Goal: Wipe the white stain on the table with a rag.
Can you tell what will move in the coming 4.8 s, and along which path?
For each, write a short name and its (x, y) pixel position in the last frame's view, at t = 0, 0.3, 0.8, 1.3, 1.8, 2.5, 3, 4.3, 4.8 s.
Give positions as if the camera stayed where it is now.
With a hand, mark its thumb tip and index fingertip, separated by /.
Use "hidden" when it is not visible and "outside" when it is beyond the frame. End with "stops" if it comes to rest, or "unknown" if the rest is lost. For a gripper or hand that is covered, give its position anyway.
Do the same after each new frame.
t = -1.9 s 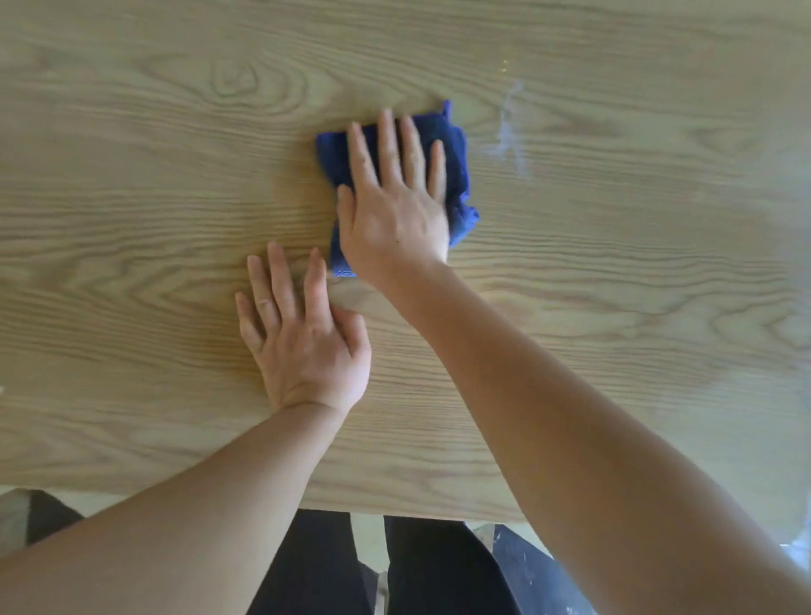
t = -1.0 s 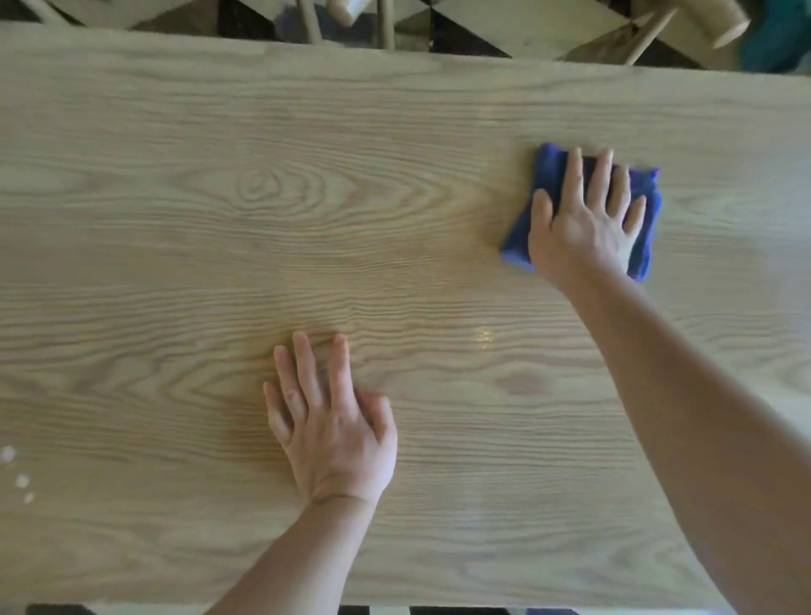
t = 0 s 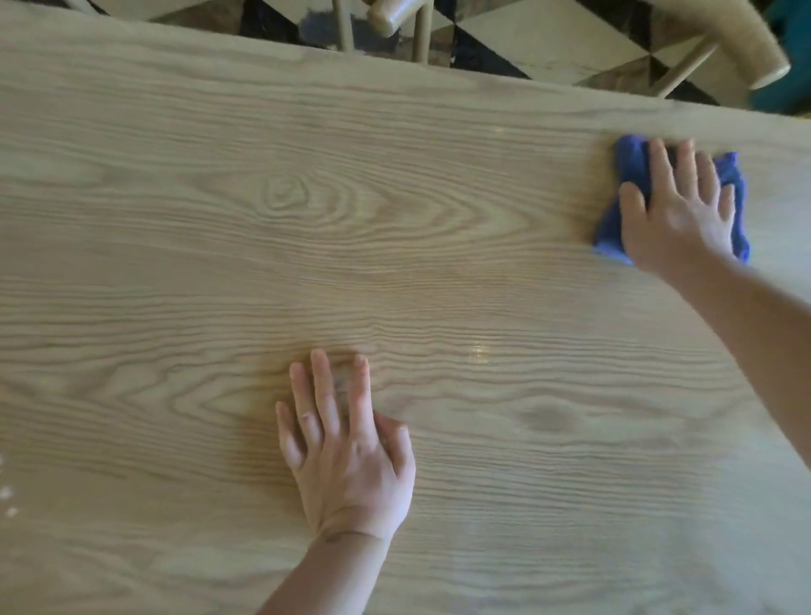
blue rag: (674, 203) (474, 103) (633, 367) (476, 209) (452, 378) (180, 568) (12, 501) (67, 65) outside
left hand: (380, 424)/(351, 365) (387, 421)/(352, 361) (382, 420)/(353, 360) (382, 420)/(354, 361) (276, 593)/(277, 517) outside outside outside outside
right hand: (627, 189)/(653, 150) (434, 89)/(461, 45) (583, 378)/(600, 319) (423, 213)/(441, 161) (394, 376)/(423, 318) (108, 589)/(155, 502) outside (1, 48)/(41, 3) outside

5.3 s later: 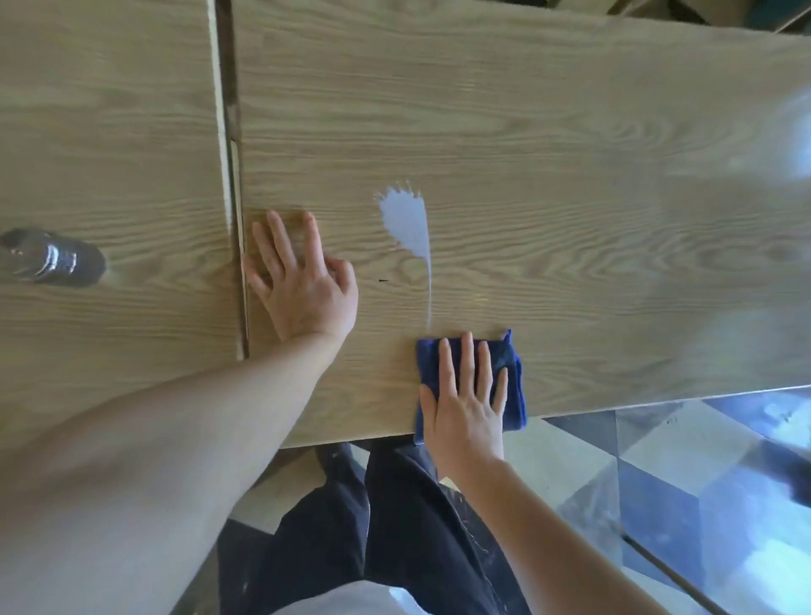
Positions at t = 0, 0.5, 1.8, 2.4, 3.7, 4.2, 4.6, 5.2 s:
blue rag: (470, 385) (466, 188) (452, 301) (450, 271) (428, 216) (442, 378) (458, 162) (321, 76)
right hand: (428, 385)/(452, 343) (426, 182)/(449, 146) (417, 309)/(432, 266) (413, 267)/(433, 228) (388, 222)/(401, 179) (402, 388)/(415, 342) (419, 163)/(430, 122) (283, 101)/(261, 58)

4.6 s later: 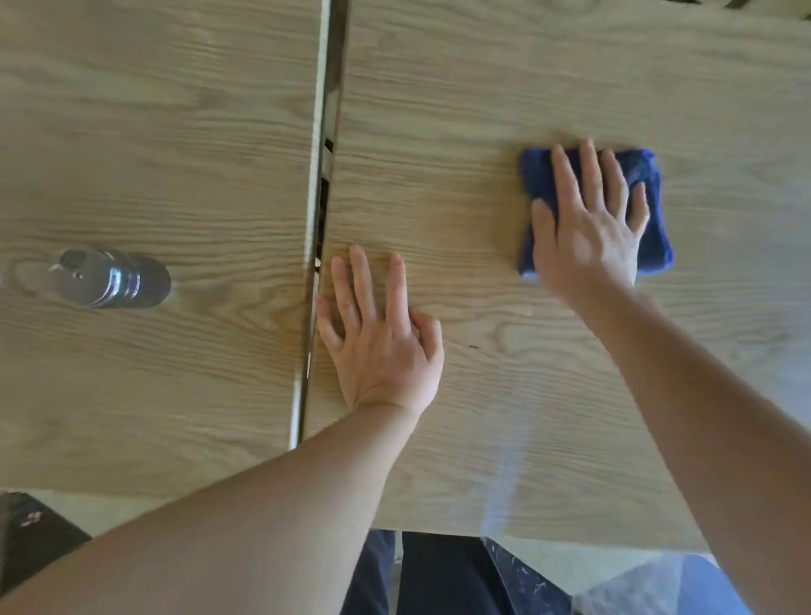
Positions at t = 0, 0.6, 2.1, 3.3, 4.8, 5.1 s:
blue rag: (594, 211) (454, 78) (471, 154) (580, 463) (569, 496) (666, 507)
left hand: (415, 317)/(390, 261) (408, 319)/(384, 263) (409, 318)/(384, 262) (410, 313)/(391, 254) (408, 322)/(395, 264) (425, 337)/(414, 277)
right hand: (542, 206)/(564, 155) (390, 116)/(373, 62) (394, 169)/(418, 108) (511, 435)/(546, 387) (491, 469)/(511, 415) (588, 462)/(621, 419)

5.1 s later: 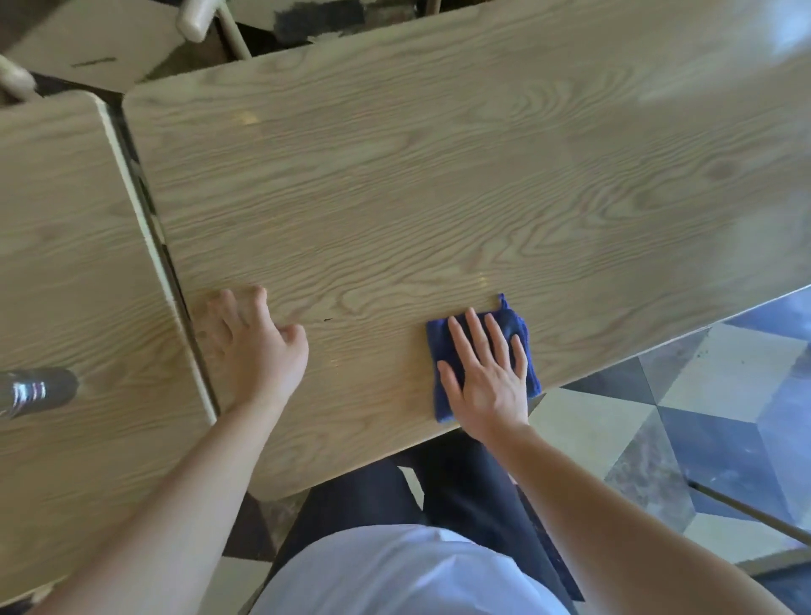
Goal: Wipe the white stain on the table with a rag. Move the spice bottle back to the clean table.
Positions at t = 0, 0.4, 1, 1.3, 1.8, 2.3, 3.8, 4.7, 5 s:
blue rag: (482, 361) (542, 344) (730, 296) (763, 284) outside outside outside stops
left hand: (287, 329)/(261, 291) (479, 350)/(477, 310) (639, 334)/(638, 287) (709, 317)/(697, 281) (803, 247)/(792, 202) outside/(771, 201) (734, 370)/(712, 370) outside outside
right hand: (446, 362)/(459, 322) (512, 347)/(522, 306) (715, 292)/(726, 259) (758, 275)/(766, 245) outside outside outside (581, 500)/(568, 484) (431, 538)/(437, 527)

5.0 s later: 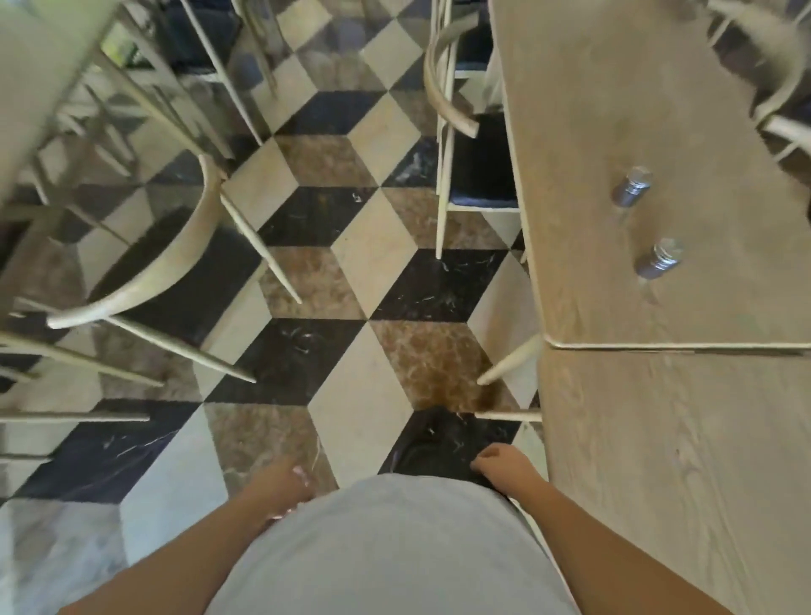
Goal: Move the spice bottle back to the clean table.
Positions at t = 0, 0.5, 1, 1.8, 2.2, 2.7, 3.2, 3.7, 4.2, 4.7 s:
spice bottle with metal lid: (632, 188) (632, 188) (632, 188) (610, 191) (571, 234) (507, 464) (586, 577) (632, 571) (698, 599) outside
spice bottle with metal lid: (659, 259) (659, 259) (659, 259) (621, 284) (554, 389) (405, 527) outside outside outside outside
left hand: (307, 504)/(306, 493) (395, 332)/(390, 327) (543, 208)/(551, 210) (606, 200)/(613, 186) (566, 245)/(571, 233) (492, 460)/(517, 463) (574, 577)/(600, 591) (621, 575)/(651, 577) outside/(713, 596) outside
right hand: (474, 465)/(475, 474) (516, 365)/(517, 367) (613, 288)/(619, 296) (615, 271)/(629, 282) (554, 370)/(563, 396) (411, 509)/(398, 535) (417, 607)/outside outside outside outside

